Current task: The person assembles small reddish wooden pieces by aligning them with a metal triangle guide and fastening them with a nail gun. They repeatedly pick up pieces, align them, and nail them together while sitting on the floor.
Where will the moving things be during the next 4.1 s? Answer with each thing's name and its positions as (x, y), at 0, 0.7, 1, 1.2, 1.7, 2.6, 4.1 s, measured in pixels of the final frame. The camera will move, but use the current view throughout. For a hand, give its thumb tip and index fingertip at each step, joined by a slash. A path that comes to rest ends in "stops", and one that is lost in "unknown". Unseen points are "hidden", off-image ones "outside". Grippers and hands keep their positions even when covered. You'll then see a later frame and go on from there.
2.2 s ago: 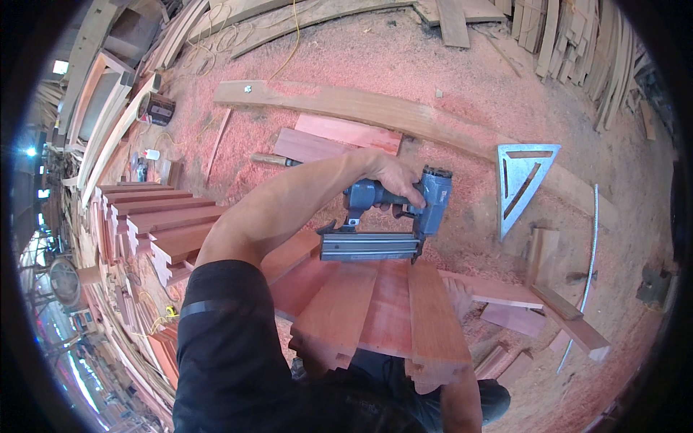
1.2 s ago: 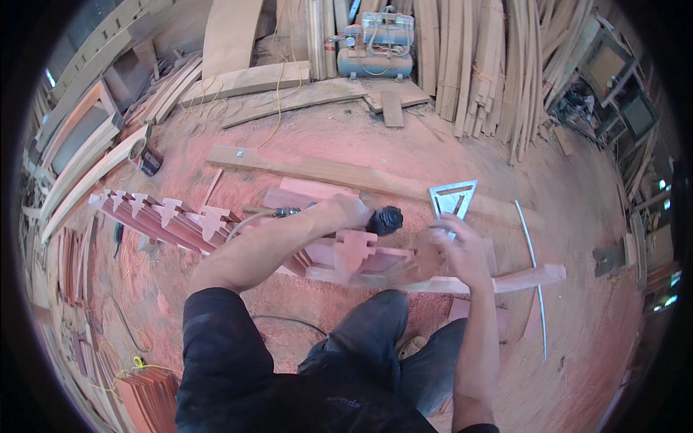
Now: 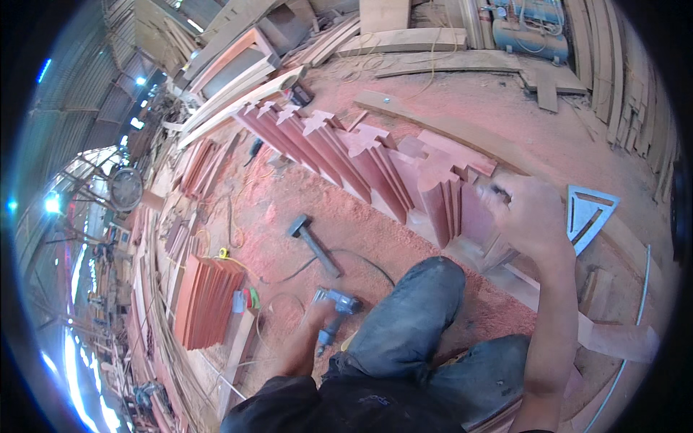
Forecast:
metal triangle square: (587, 213) (587, 213) (578, 222) (580, 223) (609, 215) (563, 267) (549, 265)
reddish wooden stepped assembly: (395, 184) (487, 214) (501, 202) (487, 192) (409, 176) (407, 182) (400, 176)
left hand: (336, 309)/(337, 299) (507, 215)/(501, 169) (518, 214)/(506, 165) (510, 229)/(505, 172) (518, 245)/(508, 194) (521, 236)/(516, 188) (482, 217)/(482, 200)
right hand: (485, 191)/(496, 196) (579, 209)/(579, 215) (576, 242)/(572, 252) (572, 240)/(566, 247) (592, 278)/(596, 279) (567, 303)/(573, 307) (561, 299)/(573, 309)

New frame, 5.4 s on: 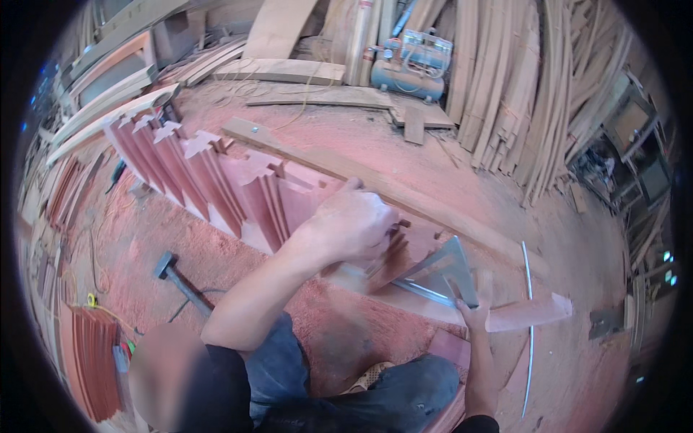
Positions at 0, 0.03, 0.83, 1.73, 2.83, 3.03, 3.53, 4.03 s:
blue pneumatic nail gun: hidden hidden hidden hidden (226, 356) (229, 359) (108, 286) (258, 98)
metal triangle square: (444, 276) (444, 275) (464, 236) hidden hidden (445, 245) stops
reddish wooden stepped assembly: (292, 206) (295, 202) (291, 203) (287, 196) (277, 204) (259, 211) (270, 251) (271, 261)
left hand: (384, 235)/(377, 224) (385, 236)/(378, 225) (384, 233)/(376, 223) (388, 210)/(414, 161) (248, 356)/(224, 340) (258, 372)/(227, 354) (112, 292)/(111, 292) (231, 104)/(233, 93)
right hand: (455, 300)/(462, 299) (455, 300)/(462, 300) (468, 257)/(463, 267) (417, 244)/(411, 219) (448, 252)/(440, 225) (421, 279)/(413, 260) (378, 323)/(374, 300) (373, 341)/(368, 319)

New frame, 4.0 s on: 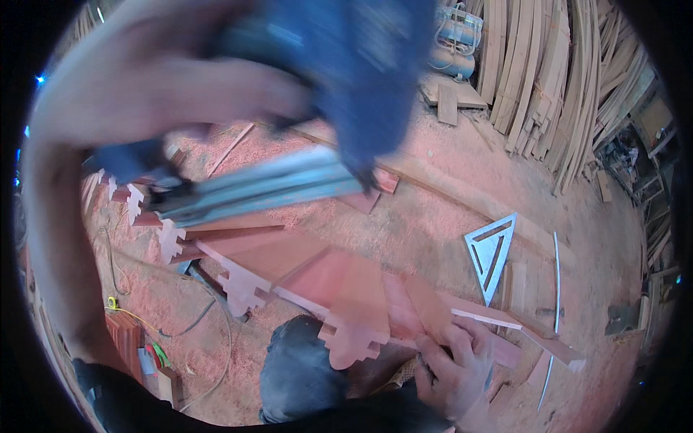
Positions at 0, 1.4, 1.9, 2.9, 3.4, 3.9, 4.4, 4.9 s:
blue pneumatic nail gun: (303, 103) (408, 231) (411, 231) (423, 231) (420, 235) (420, 236) (425, 132) (168, 318)
reddish wooden stepped assembly: (314, 281) (325, 297) (324, 305) (314, 313) (311, 310) (313, 311) (310, 283) (306, 221)
left hand: (264, 118)/(261, 94) (443, 236)/(420, 236) (456, 239)/(430, 238) (478, 236)/(442, 232) (483, 247)/(445, 243) (480, 250)/(443, 247) (440, 177)/(440, 131) (174, 325)/(166, 314)
right hand: (424, 362)/(422, 343) (412, 374)/(409, 365) (415, 371)/(412, 358) (424, 363)/(494, 346) (430, 369)/(495, 356) (425, 364)/(487, 359) (435, 339)/(462, 292) (453, 254)/(461, 237)

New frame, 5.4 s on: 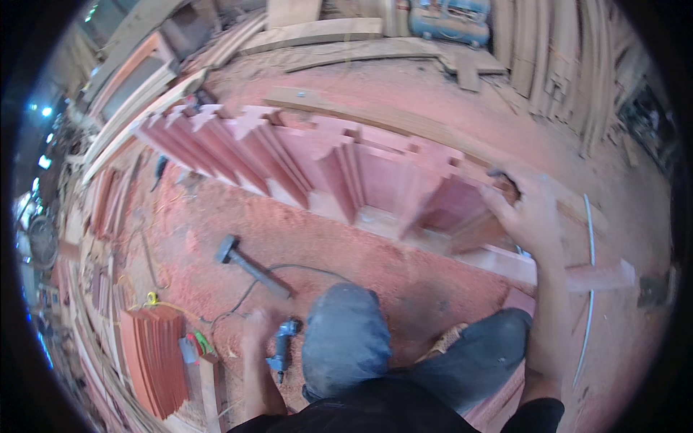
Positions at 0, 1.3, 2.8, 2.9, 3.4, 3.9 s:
reddish wooden stepped assembly: (352, 179) (479, 226) (475, 229) (469, 229) (495, 217) (493, 217)
pink thin wooden board: hidden (586, 325) (586, 325) (586, 325) (575, 338) (580, 321)
left hand: (286, 317)/(277, 305) (489, 198)/(463, 141) (489, 165)/(464, 145) (479, 160)/(459, 146) (510, 184)/(474, 156) (510, 178)/(480, 157)
right hand: (485, 191)/(494, 171) (485, 373)/(507, 376) (552, 330)/(553, 327) (559, 331)/(560, 332) (564, 340)/(561, 344) (574, 321)/(566, 321)

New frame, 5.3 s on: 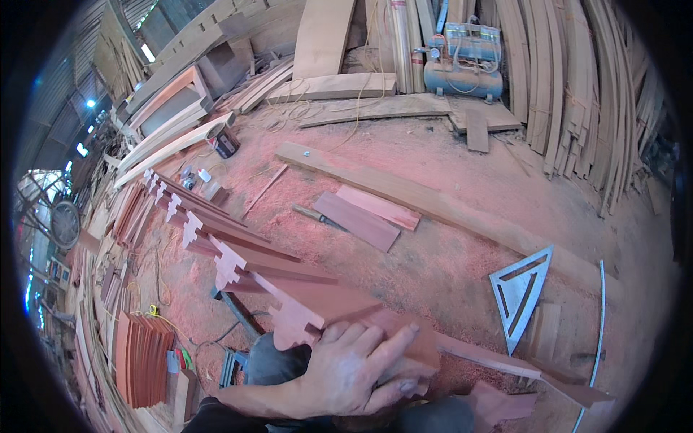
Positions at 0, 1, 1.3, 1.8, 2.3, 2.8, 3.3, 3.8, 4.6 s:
reddish wooden stepped assembly: (303, 298) (411, 347) (399, 345) (328, 290) (403, 312) (402, 338) (320, 306) (407, 345) (282, 287)
mauve thin wooden board: (356, 220) (356, 220) (356, 220) (358, 220) (386, 233) (532, 367) (545, 382) (547, 422) outside
pink thin wooden board: (500, 403) (487, 418) (498, 405) (473, 421) stops
left hand: (407, 385)/(409, 322) (389, 330)/(388, 275) (382, 337)/(374, 288) (388, 386)/(397, 333) (384, 367)/(375, 305) (404, 322)/(408, 277) (421, 325)/(424, 281) (409, 319)/(416, 276) (432, 323)/(422, 287)
right hand: (459, 430)/(466, 426) (474, 423)/(468, 419) (464, 410)/(463, 416) (378, 256)/(386, 237) (391, 257)/(403, 253) (518, 382)/(519, 347) (525, 375)/(534, 359) (528, 417)/(537, 407) (487, 375)/(506, 383)

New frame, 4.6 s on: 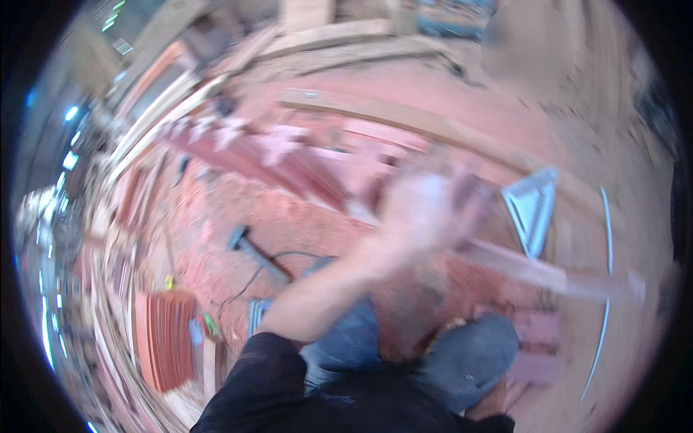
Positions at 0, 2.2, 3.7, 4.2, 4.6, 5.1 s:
reddish wooden stepped assembly: (330, 179) (380, 176) (388, 176) (378, 178) stops
mauve thin wooden board: (533, 366) (503, 228) (562, 208) (563, 191) (558, 186) (553, 181)
left hand: (478, 191)/(463, 161) (468, 184)/(461, 153) (496, 216)/(499, 202) (498, 221)/(490, 211) stops
right hand: (510, 298)/(528, 307) (466, 242)/(469, 232) unknown

